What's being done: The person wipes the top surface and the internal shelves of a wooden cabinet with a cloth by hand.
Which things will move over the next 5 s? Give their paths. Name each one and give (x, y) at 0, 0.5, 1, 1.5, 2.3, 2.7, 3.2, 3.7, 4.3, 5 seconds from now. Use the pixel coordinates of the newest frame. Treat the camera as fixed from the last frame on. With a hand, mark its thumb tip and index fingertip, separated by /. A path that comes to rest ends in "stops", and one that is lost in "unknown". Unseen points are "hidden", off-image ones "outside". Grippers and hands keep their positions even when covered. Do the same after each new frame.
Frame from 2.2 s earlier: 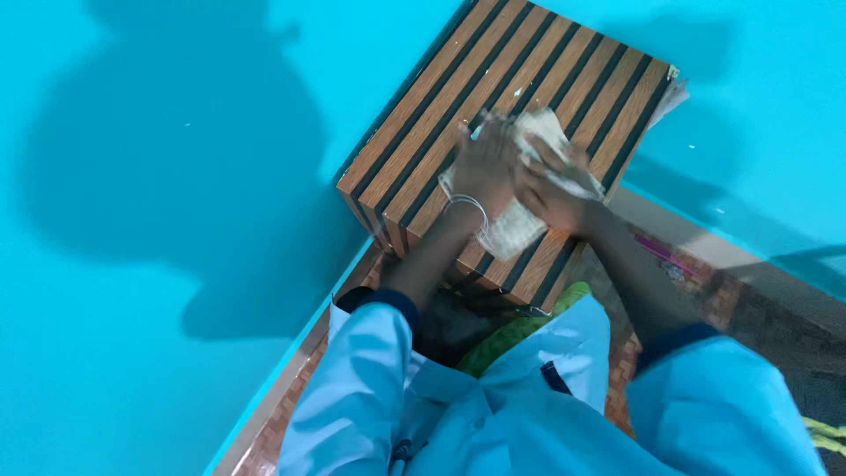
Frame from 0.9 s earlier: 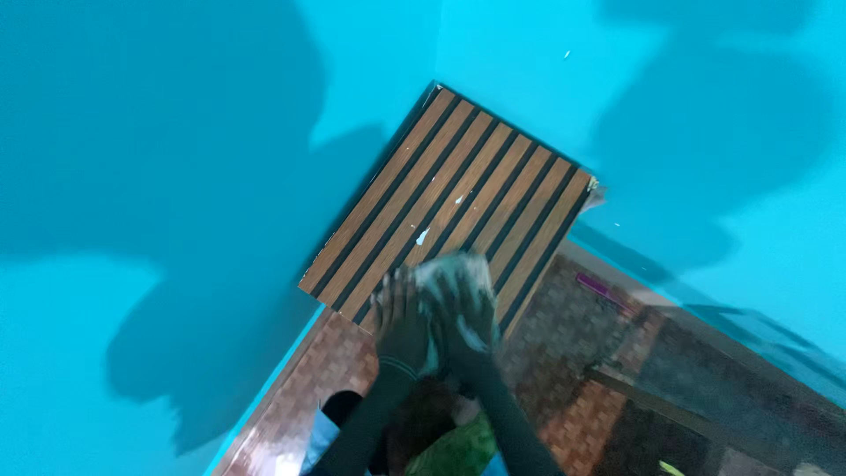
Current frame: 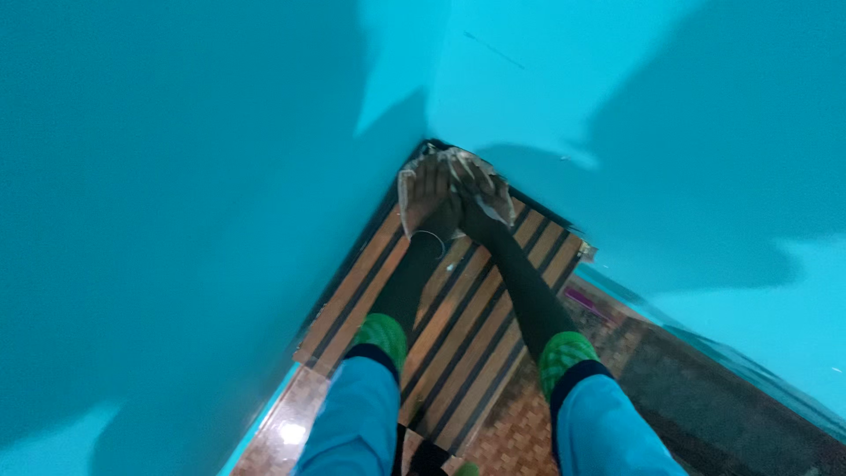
beige checked cleaning cloth: (453, 189) (428, 363) (529, 247) (405, 393) (450, 405) outside outside outside outside outside
left hand: (455, 204)/(440, 171) (427, 374)/(415, 340) (529, 251)/(532, 219) (390, 405)/(378, 377) (443, 405)/(443, 378) (438, 465)/(432, 441) outside outside outside outside
right hand: (450, 203)/(449, 171) (435, 360)/(445, 326) (523, 256)/(534, 227) (406, 394)/(408, 364) (445, 415)/(443, 384) outside outside outside outside outside

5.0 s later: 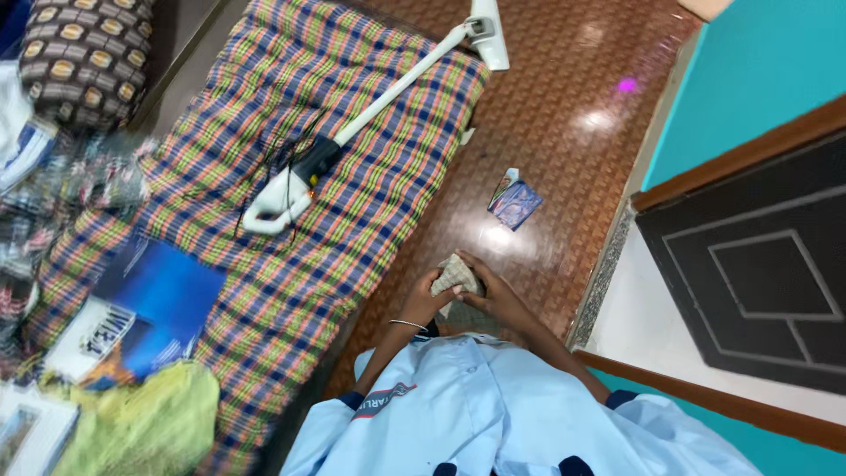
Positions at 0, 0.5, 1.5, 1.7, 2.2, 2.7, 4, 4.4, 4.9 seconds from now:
beige checked cleaning cloth: (455, 282) (523, 160) outside outside outside outside outside outside outside
left hand: (459, 289)/(455, 273) (521, 167)/(522, 160) outside outside outside outside outside outside outside
right hand: (457, 298)/(457, 251) (522, 152)/(540, 121) outside outside outside outside outside outside outside

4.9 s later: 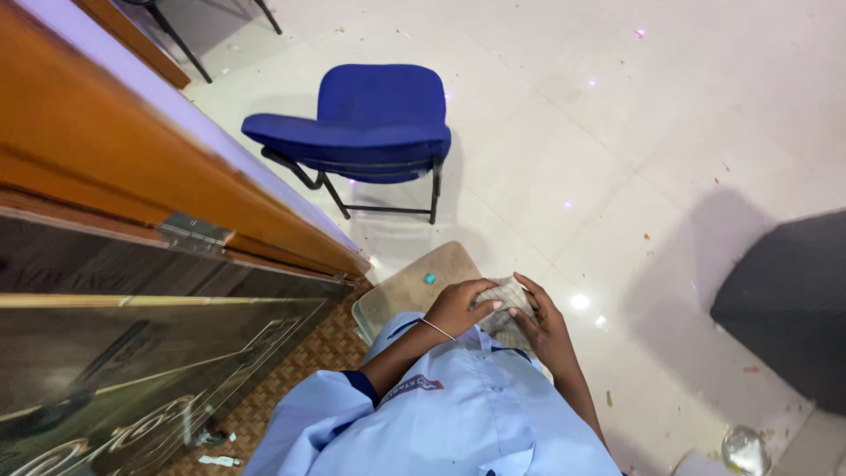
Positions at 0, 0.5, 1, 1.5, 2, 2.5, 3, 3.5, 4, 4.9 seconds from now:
beige checked cleaning cloth: (504, 309) (591, 117) outside outside outside outside outside outside outside outside
left hand: (499, 306)/(497, 286) (585, 109)/(580, 101) outside outside outside outside outside outside outside outside
right hand: (510, 310)/(515, 275) (596, 112)/(589, 91) outside outside outside outside outside outside outside outside

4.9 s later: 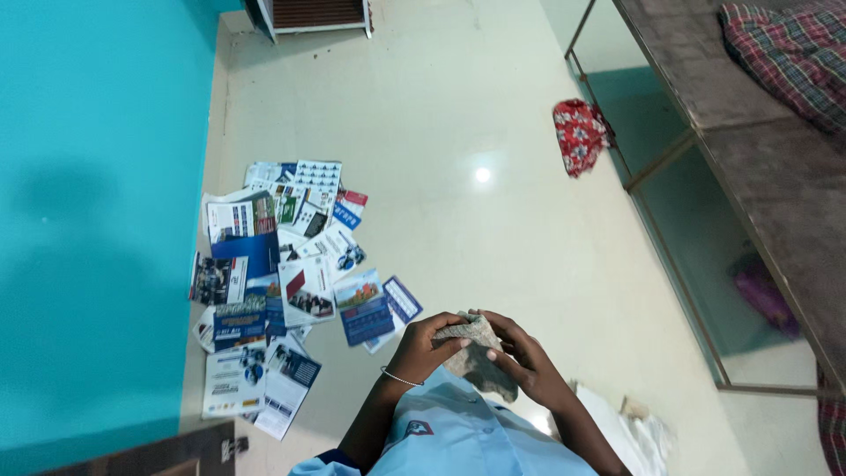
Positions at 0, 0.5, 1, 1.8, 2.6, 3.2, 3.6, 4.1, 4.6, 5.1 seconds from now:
beige checked cleaning cloth: (476, 353) (512, 109) outside outside outside outside outside outside outside outside
left hand: (467, 343)/(465, 325) (508, 99)/(515, 97) outside outside outside outside outside outside outside outside
right hand: (489, 352)/(481, 314) (535, 82)/(512, 79) outside outside outside outside outside outside outside outside

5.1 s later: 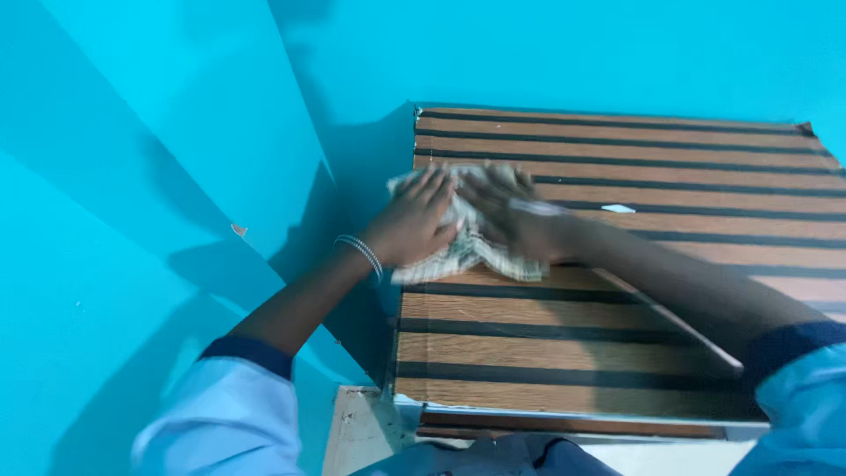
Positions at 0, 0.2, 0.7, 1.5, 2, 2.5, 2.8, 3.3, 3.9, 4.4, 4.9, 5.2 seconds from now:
beige checked cleaning cloth: (463, 222) (472, 191) (463, 357) (462, 347) (455, 127) (482, 234) (550, 365) (552, 157) (734, 367) (674, 204) (783, 369) (792, 270)
left hand: (460, 224)/(450, 173) (466, 191)/(461, 149) (453, 376)/(461, 297) (444, 375)/(454, 298) (447, 125)/(446, 96) (467, 244)/(471, 195) (544, 399)/(539, 319) (543, 170)/(542, 128) (734, 436)/(712, 338) (667, 214)/(666, 166) (775, 421)/(761, 330) (787, 291)/(762, 234)
right hand: (477, 234)/(458, 183) (480, 197)/(469, 158) (481, 391)/(467, 305) (487, 381)/(463, 296) (464, 132)/(447, 95) (505, 258)/(488, 202) (604, 441)/(561, 331) (569, 178)/(557, 131) (804, 457)/(752, 347) (696, 220)/(684, 175) outside/(803, 345) outside/(810, 242)

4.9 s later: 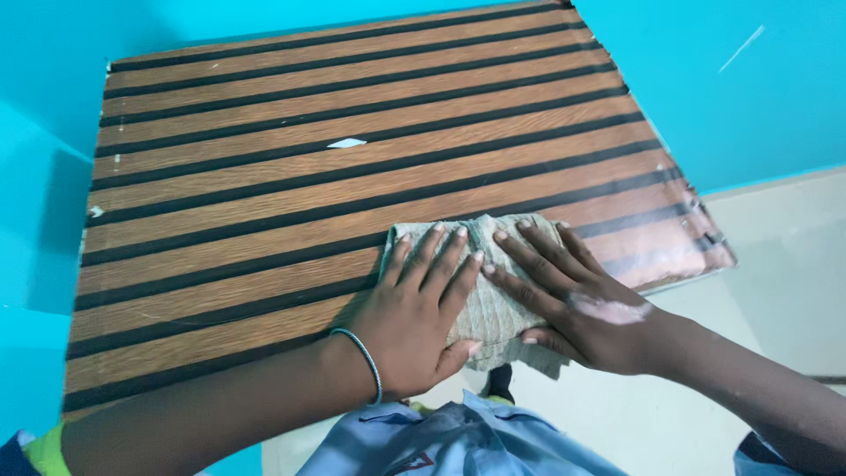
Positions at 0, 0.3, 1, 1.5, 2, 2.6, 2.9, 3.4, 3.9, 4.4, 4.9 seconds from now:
beige checked cleaning cloth: (478, 291) (528, 174) (626, 221) (553, 103) (640, 239) (559, 129) (670, 194) (499, 186) (602, 162) (474, 78) (587, 60)
left hand: (475, 341)/(470, 253) (527, 197)/(509, 141) (618, 256)/(593, 184) (561, 126)/(530, 72) (635, 275)/(603, 203) (568, 159)/(516, 123) (689, 223)/(635, 189) (519, 205)/(458, 181) (622, 195)/(559, 165) (494, 91)/(437, 68) (617, 79)/(567, 55)
right hand: (520, 344)/(487, 265) (569, 194)/(535, 143) (679, 236)/(635, 185) (577, 104)/(545, 71) (684, 242)/(639, 205) (591, 124)/(548, 109) (690, 176)/(654, 168) (527, 173)/(480, 162) (637, 145)/(592, 137) (496, 63)/(456, 49) (596, 47)/(562, 43)

